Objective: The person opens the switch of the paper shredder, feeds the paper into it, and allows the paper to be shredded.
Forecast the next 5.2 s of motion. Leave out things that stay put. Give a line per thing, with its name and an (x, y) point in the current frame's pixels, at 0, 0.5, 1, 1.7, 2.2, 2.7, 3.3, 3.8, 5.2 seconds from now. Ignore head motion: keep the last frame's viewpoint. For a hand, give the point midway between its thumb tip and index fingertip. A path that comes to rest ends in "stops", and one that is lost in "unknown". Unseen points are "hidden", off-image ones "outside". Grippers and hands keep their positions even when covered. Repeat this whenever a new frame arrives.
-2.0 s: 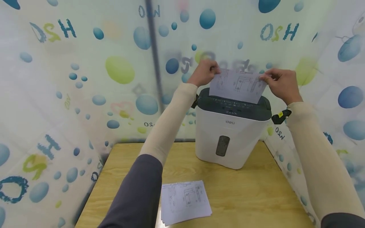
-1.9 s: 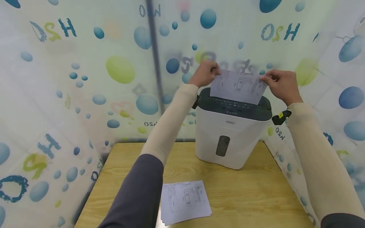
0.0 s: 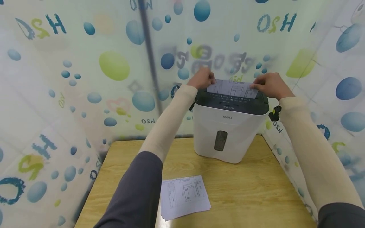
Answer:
left hand: (212, 81) (214, 81) (215, 78) (195, 80) (178, 90) (169, 105) (163, 126) (164, 149) (171, 195)
right hand: (249, 86) (246, 88) (243, 83) (242, 86) (232, 96) (220, 114) (206, 135) (199, 152) (188, 189)

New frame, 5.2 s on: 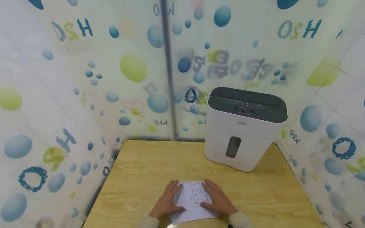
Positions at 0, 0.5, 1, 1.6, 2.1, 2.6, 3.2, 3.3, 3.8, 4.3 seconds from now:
printed paper sheet: (193, 201) (193, 201) (193, 201) (194, 200) (195, 201) (196, 197) (198, 191) (199, 189) (205, 179) (211, 166)
left hand: (181, 198) (181, 199) (181, 199) (180, 196) (173, 193) (175, 189) (178, 179) (178, 178) (183, 167) (188, 154)
right hand: (198, 194) (198, 194) (198, 192) (198, 189) (200, 189) (205, 187) (211, 183) (212, 181) (217, 171) (223, 160)

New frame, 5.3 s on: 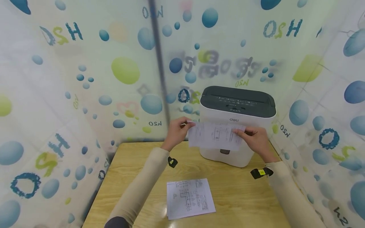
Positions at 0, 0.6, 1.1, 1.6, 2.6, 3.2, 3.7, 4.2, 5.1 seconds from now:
printed paper sheet: (216, 136) (227, 117) (233, 103) (240, 91) (243, 83) (242, 86) (241, 88) (240, 90) (237, 96)
left hand: (192, 123) (200, 104) (207, 87) (213, 78) (219, 72) (217, 76) (218, 80) (218, 84) (222, 84)
right hand: (231, 130) (243, 113) (252, 97) (260, 87) (263, 78) (261, 84) (258, 89) (256, 93) (249, 91)

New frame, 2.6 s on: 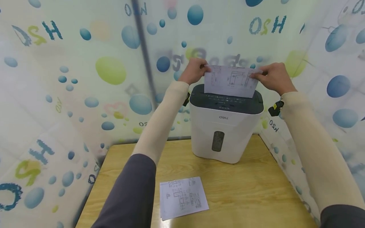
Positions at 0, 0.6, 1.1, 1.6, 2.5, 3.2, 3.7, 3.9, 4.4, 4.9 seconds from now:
printed paper sheet: (230, 81) (230, 83) (229, 86) (228, 88) (225, 94) hidden hidden hidden hidden hidden
left hand: (207, 71) (205, 74) (206, 79) (206, 82) (210, 82) unknown
right hand: (249, 75) (248, 81) (245, 87) (244, 90) (236, 89) (235, 90) (229, 96) (226, 99) (217, 113) (205, 128)

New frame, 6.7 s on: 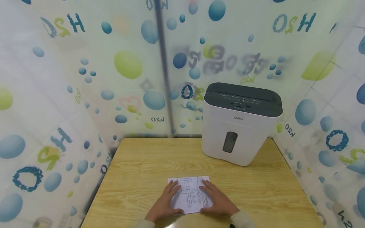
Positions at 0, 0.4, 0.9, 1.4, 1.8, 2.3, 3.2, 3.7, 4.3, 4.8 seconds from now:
printed paper sheet: (190, 194) (190, 194) (191, 194) (191, 193) (190, 189) (190, 188) (193, 182) (196, 179) (201, 167) (204, 155)
left hand: (179, 198) (181, 203) (181, 203) (180, 199) (180, 200) (174, 194) (171, 184) (176, 172) (180, 160) (176, 149)
right hand: (196, 198) (196, 200) (196, 200) (197, 203) (200, 199) (201, 190) (207, 177) (212, 169) (217, 157) (221, 146)

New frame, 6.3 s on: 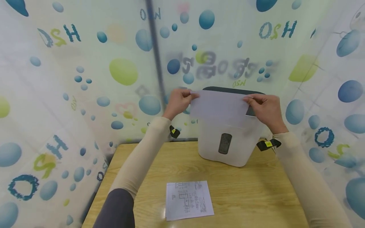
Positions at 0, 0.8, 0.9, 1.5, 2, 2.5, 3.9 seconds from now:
printed paper sheet: (220, 108) (235, 85) (236, 83) (238, 81) (237, 84) (238, 86) (238, 89)
left hand: (195, 97) (210, 74) (213, 72) (217, 72) (212, 76) (213, 79) (215, 85)
right hand: (241, 98) (258, 76) (260, 75) (259, 72) (257, 75) (257, 79) (256, 86)

